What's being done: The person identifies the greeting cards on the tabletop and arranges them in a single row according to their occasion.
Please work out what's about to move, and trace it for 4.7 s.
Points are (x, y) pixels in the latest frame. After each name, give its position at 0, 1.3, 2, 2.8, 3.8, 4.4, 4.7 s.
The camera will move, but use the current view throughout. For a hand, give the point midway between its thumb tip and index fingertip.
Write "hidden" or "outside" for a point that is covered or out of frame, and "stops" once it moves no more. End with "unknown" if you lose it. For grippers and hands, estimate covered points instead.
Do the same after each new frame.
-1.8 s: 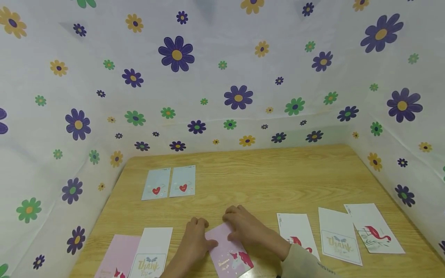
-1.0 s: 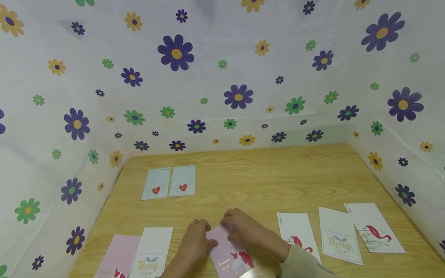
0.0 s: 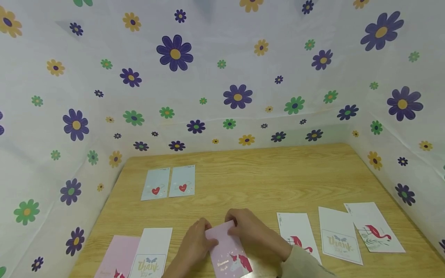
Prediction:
pink unicorn greeting card: (228, 251) (226, 214) (229, 205) (229, 194) (223, 181) (219, 173) (217, 170)
left hand: (216, 232) (217, 210) (217, 199) (216, 188) (212, 175) (208, 168) (206, 166)
right hand: (229, 226) (237, 208) (240, 204) (241, 193) (236, 181) (232, 173) (230, 169)

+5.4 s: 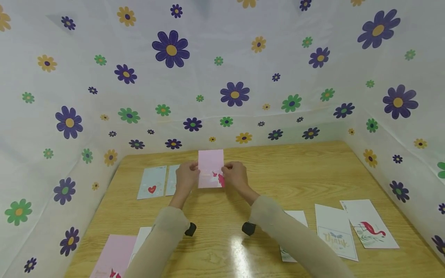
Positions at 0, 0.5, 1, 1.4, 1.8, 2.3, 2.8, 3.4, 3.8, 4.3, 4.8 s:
left hand: (201, 166) (199, 170) (198, 172) (199, 172) (200, 175) (201, 175) (200, 177) (199, 177) (195, 171) (184, 174) (162, 188)
right hand: (224, 167) (222, 169) (220, 171) (220, 176) (221, 177) (221, 178) (220, 178) (218, 178) (217, 172) (208, 174) (190, 183)

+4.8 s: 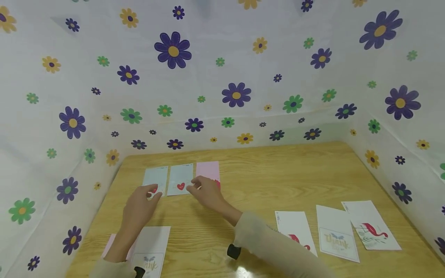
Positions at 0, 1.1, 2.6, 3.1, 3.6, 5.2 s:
pink unicorn greeting card: (109, 247) (109, 247) (117, 261) (117, 260) (114, 261) (103, 249)
left hand: (164, 188) (120, 231) (121, 247) stops
right hand: (191, 183) (145, 229) (135, 247) (134, 246) (130, 249) (127, 231)

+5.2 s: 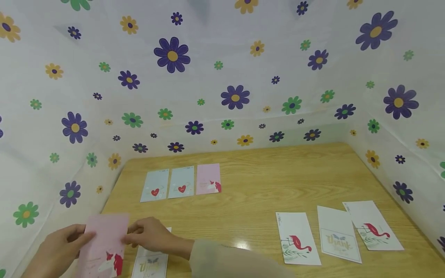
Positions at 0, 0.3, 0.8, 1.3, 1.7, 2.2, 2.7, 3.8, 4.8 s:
pink unicorn greeting card: (103, 248) (125, 234) (168, 207) (193, 195) (205, 189) (219, 183) (226, 178) (238, 173) (234, 173)
right hand: (128, 234) (145, 227) (184, 206) (208, 195) (217, 187) (230, 181) (238, 176) (250, 169) (246, 169)

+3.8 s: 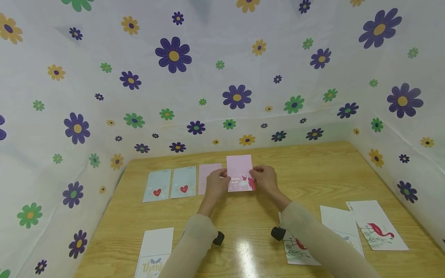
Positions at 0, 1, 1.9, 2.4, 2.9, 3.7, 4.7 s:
right hand: (252, 169) (248, 169) (247, 173) (246, 176) (245, 178) (245, 178) (258, 173)

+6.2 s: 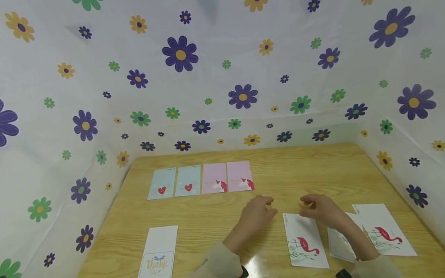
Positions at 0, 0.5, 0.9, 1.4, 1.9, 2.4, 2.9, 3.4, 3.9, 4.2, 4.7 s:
white flamingo greeting card: (305, 240) (305, 240) (305, 240) (307, 242) (306, 242) (305, 240) (297, 230) (286, 211) (281, 202) (282, 195) (281, 184)
left hand: (275, 204) (280, 210) (286, 215) (289, 220) (288, 221) (288, 220) (282, 210) (273, 199) (270, 192) (268, 186) (266, 176)
right hand: (299, 204) (303, 210) (302, 216) (302, 219) (302, 219) (303, 219) (302, 208) (298, 200) (295, 198) (295, 190) (292, 179)

